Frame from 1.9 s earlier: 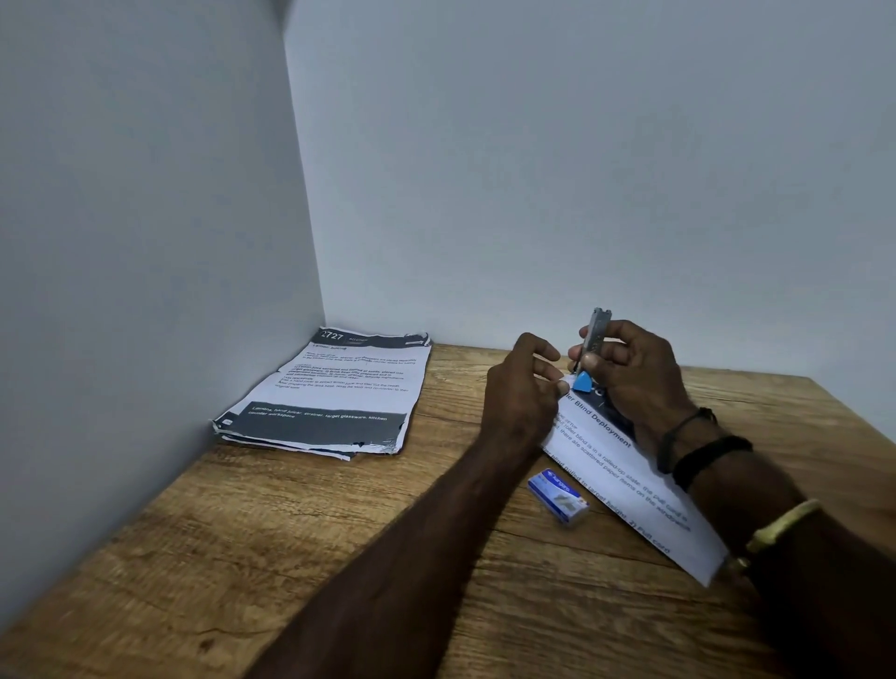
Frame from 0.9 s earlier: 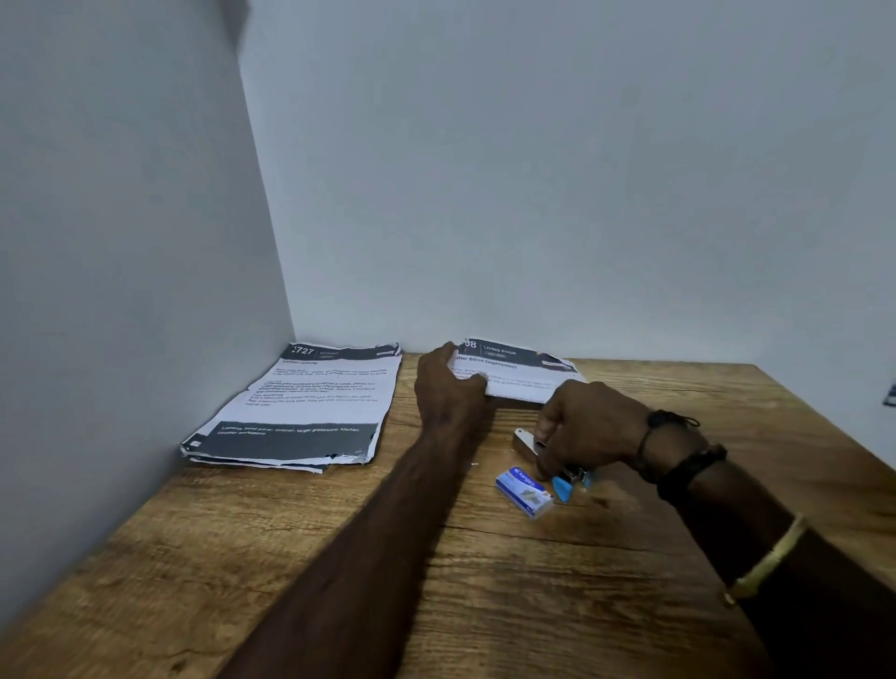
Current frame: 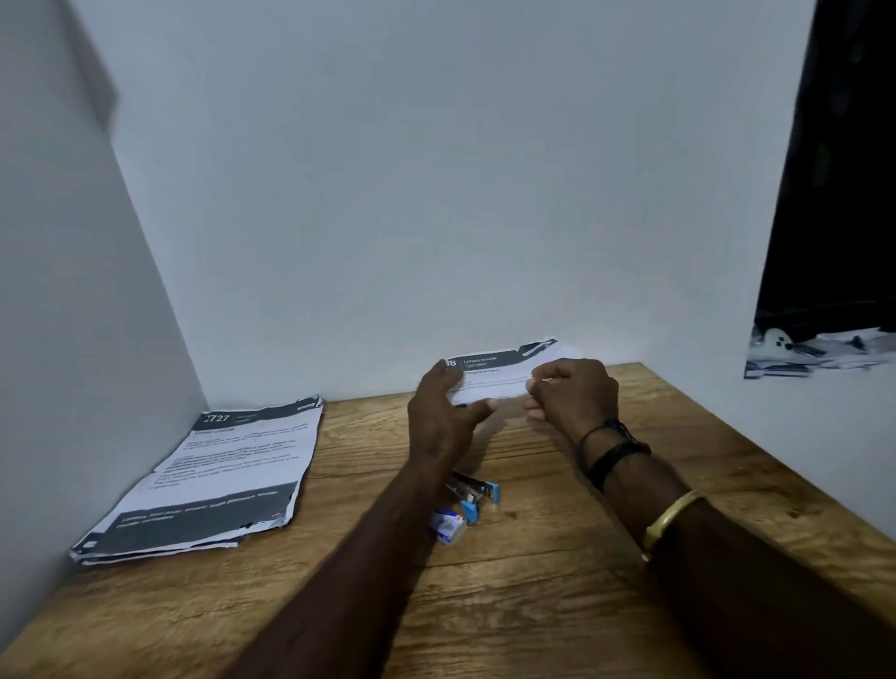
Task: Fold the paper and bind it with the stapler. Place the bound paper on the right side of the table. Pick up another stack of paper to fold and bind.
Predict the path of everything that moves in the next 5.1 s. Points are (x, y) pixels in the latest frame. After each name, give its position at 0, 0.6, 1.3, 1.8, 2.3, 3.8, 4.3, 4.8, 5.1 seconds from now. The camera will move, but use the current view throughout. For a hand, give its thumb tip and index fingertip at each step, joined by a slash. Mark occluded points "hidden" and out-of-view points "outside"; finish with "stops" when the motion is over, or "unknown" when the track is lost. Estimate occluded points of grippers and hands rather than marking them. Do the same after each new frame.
printed paper stack numbered 98: (507, 372) (569, 398) (566, 384) (582, 385) stops
printed paper stack numbered 727: (224, 469) (224, 469) (224, 469) (224, 469) (224, 469) (260, 435) (360, 422) (442, 426) (451, 446)
left hand: (495, 402)/(458, 373) (560, 417)/(551, 412) (566, 405)/(551, 412) (479, 365)/(479, 370) (301, 433)/(310, 423) (255, 439)/(257, 413) (296, 416)/(294, 406) (378, 430)/(389, 413) (375, 419)/(389, 415)
right hand: (532, 385)/(532, 381) (597, 406)/(610, 393) (597, 397)/(601, 389) (490, 375)/(483, 373) (331, 444)/(333, 448) (331, 412)/(334, 397) (422, 396)/(405, 384) (482, 426)/(482, 406) (487, 416)/(490, 404)

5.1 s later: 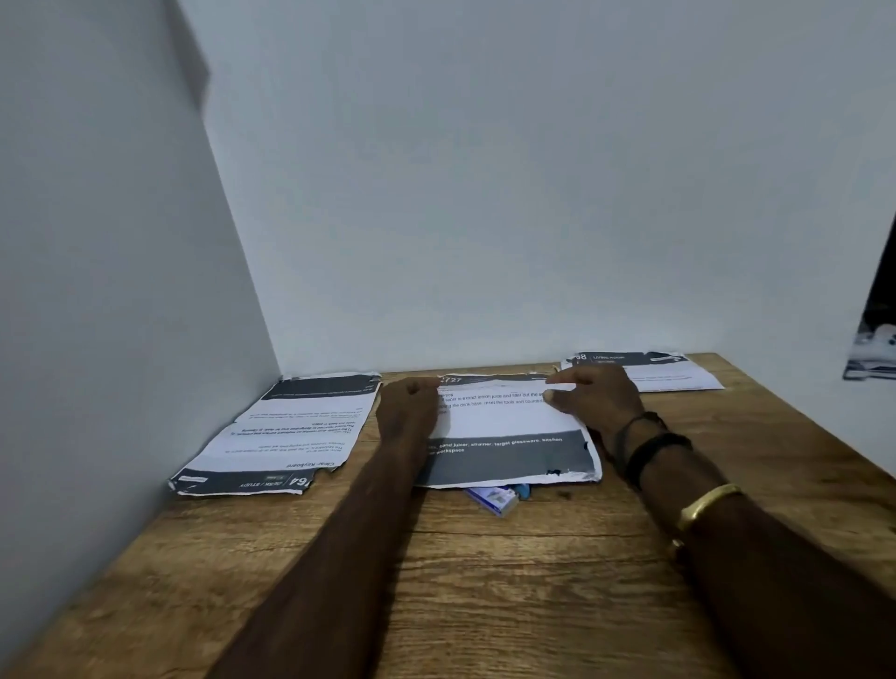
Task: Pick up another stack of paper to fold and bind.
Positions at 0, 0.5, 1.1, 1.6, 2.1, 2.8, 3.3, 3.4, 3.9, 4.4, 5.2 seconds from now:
printed paper stack numbered 727: (504, 424) (521, 429) (492, 344) (493, 395) (482, 398) (479, 405) (506, 431) (506, 432) (501, 440) (500, 441) (502, 420)
silver and blue stapler: (522, 490) (522, 490) (522, 490) (522, 490) (512, 467) (509, 418) (484, 358) (477, 348) (454, 359) (461, 357) (473, 349)
left hand: (432, 390)/(445, 387) (492, 379)/(495, 372) (410, 321)/(418, 332) (443, 411)/(443, 389) (443, 395)/(435, 384) (437, 400)/(433, 379) (453, 405)/(453, 391) (454, 408)/(454, 394) (454, 405)/(454, 395) (455, 406)/(456, 396) (447, 397)/(442, 376)
right hand: (543, 397)/(547, 385) (538, 369)/(537, 372) (567, 325)/(566, 322) (553, 413)/(550, 423) (486, 452)/(529, 448) (514, 409)/(518, 410) (485, 373)/(479, 369) (481, 362)/(474, 353) (462, 369)/(451, 360) (471, 367)/(458, 361) (475, 360)/(475, 359)

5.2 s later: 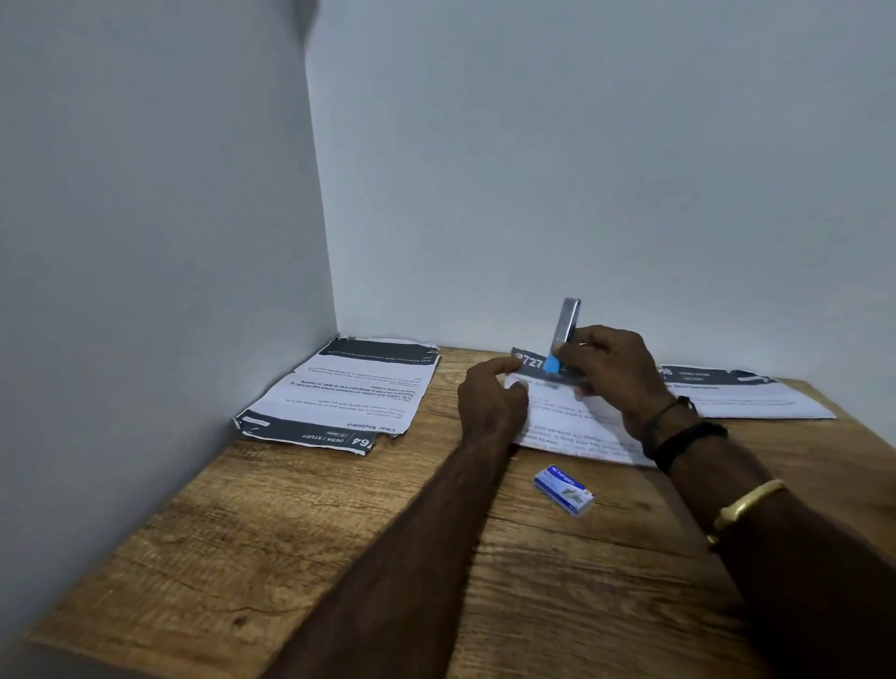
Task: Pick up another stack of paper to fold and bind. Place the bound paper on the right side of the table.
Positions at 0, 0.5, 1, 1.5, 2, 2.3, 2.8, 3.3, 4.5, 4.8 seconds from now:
printed paper stack numbered 727: (577, 416) (534, 362) (524, 359) (609, 338) (693, 376) (688, 388) (685, 388) (732, 395) stops
silver and blue stapler: (563, 336) (594, 462) stops
left hand: (519, 382)/(514, 360) (524, 376)/(480, 333) (531, 370)/(500, 338) (624, 377)/(569, 330) (718, 404)/(689, 379) (713, 416)/(692, 396) (710, 405)/(687, 391) (657, 329)/(659, 338) (397, 383)/(388, 355) (397, 382)/(385, 351)
right hand: (558, 348)/(557, 347) (586, 467)/(618, 470) (618, 382)/(622, 374) (682, 360)/(684, 349) (775, 411)/(770, 387) (779, 414)/(773, 407) (769, 407)/(771, 409) (679, 331)/(668, 322) (418, 371)/(431, 366) (419, 363)/(428, 363)

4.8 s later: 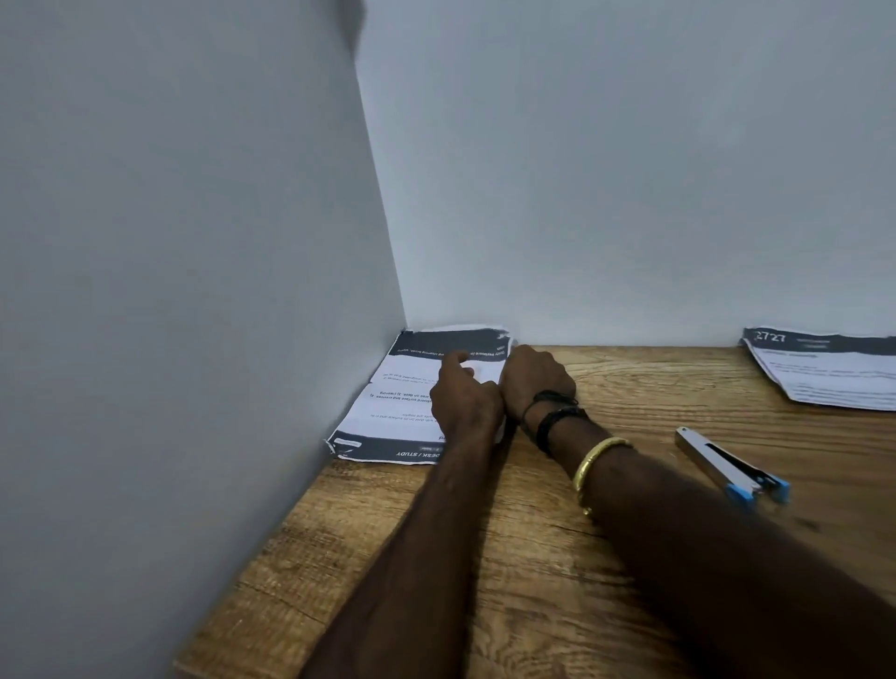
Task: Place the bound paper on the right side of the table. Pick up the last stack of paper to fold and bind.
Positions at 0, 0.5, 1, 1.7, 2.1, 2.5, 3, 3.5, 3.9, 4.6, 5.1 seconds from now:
printed paper stack numbered 764: (423, 396) (454, 390) (578, 390) (711, 423) (726, 404) (720, 369) (738, 342) (726, 334) (671, 383) (654, 380) (696, 412)
silver and blue stapler: (731, 466) (731, 466) (731, 466) (731, 466) (731, 466) (731, 466) (731, 466) (731, 466) (731, 466) (739, 439) (675, 335)
left hand: (482, 389)/(465, 357) (504, 371)/(499, 351) (575, 357)/(559, 340) (612, 381)/(624, 355) (623, 343)/(627, 338) (572, 327)/(569, 319) (578, 313)/(615, 331) (617, 346)/(642, 366) (601, 380)/(580, 352) (593, 372)/(585, 357) (596, 378)/(592, 358)
right hand: (502, 367)/(511, 365) (530, 369)/(526, 360) (655, 356)/(629, 345) (771, 390)/(765, 383) (805, 332)/(798, 335) (846, 295)/(835, 293) (850, 288)/(845, 278) (854, 295)/(833, 293) (767, 395)/(770, 405) (731, 429)/(733, 443) (685, 348)/(667, 340)

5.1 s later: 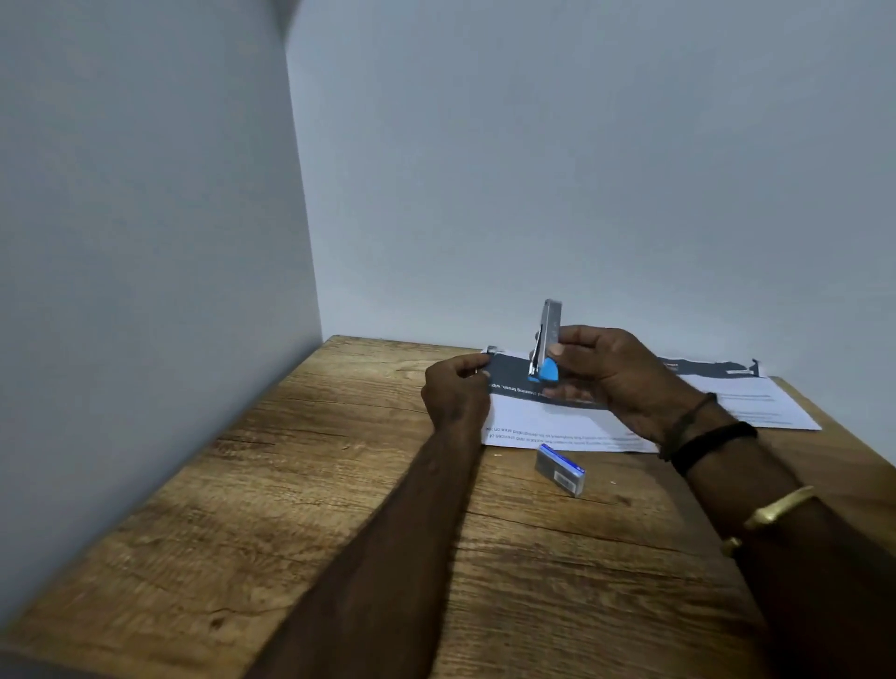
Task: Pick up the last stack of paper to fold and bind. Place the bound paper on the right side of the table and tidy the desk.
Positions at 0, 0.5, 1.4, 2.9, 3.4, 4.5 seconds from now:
printed paper stack numbered 764: (560, 410) (544, 416) (544, 424) (542, 374) (613, 353) (717, 386)
silver and blue stapler: (546, 342) (518, 335) (518, 336) (593, 440) stops
left hand: (485, 377)/(484, 359) (494, 377)/(495, 357) (503, 383)/(491, 356) (509, 374)/(481, 346) (605, 375)/(546, 324) (691, 418)/(669, 393)
right hand: (550, 353)/(540, 345) (524, 348)/(520, 333) (523, 343)/(522, 333) (583, 379)/(582, 374) (644, 357)/(651, 343) (734, 414)/(731, 415)

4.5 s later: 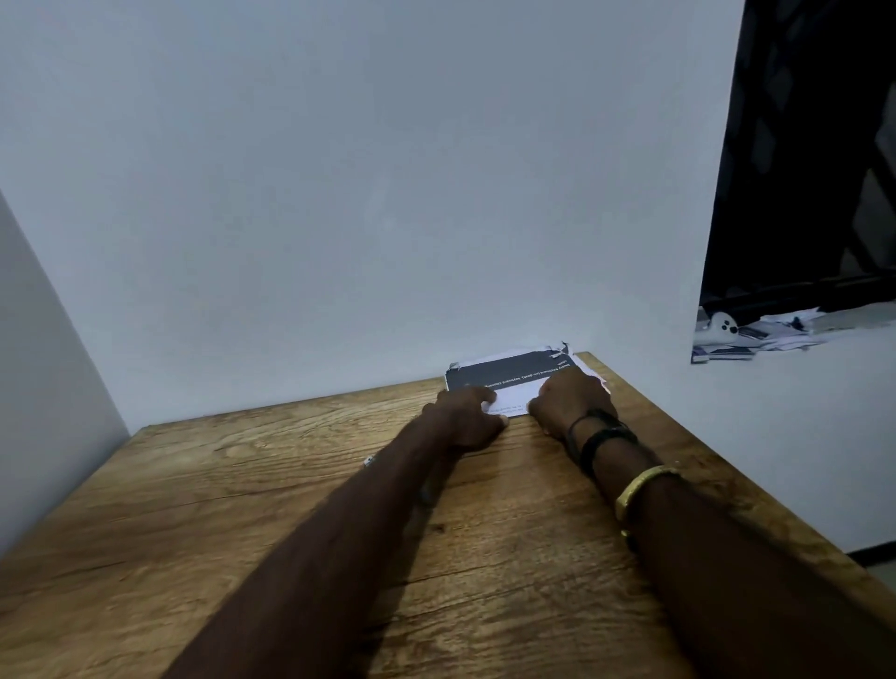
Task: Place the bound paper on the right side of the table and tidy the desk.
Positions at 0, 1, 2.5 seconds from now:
silver and blue stapler: (370, 461) (342, 516) (354, 506)
small blue staple box: hidden (384, 526) (409, 480)
left hand: (507, 416)/(492, 395) (367, 470)/(358, 479) (366, 473)/(367, 466)
right hand: (542, 401)/(543, 402) (351, 530)/(367, 522) (401, 481)/(416, 484)

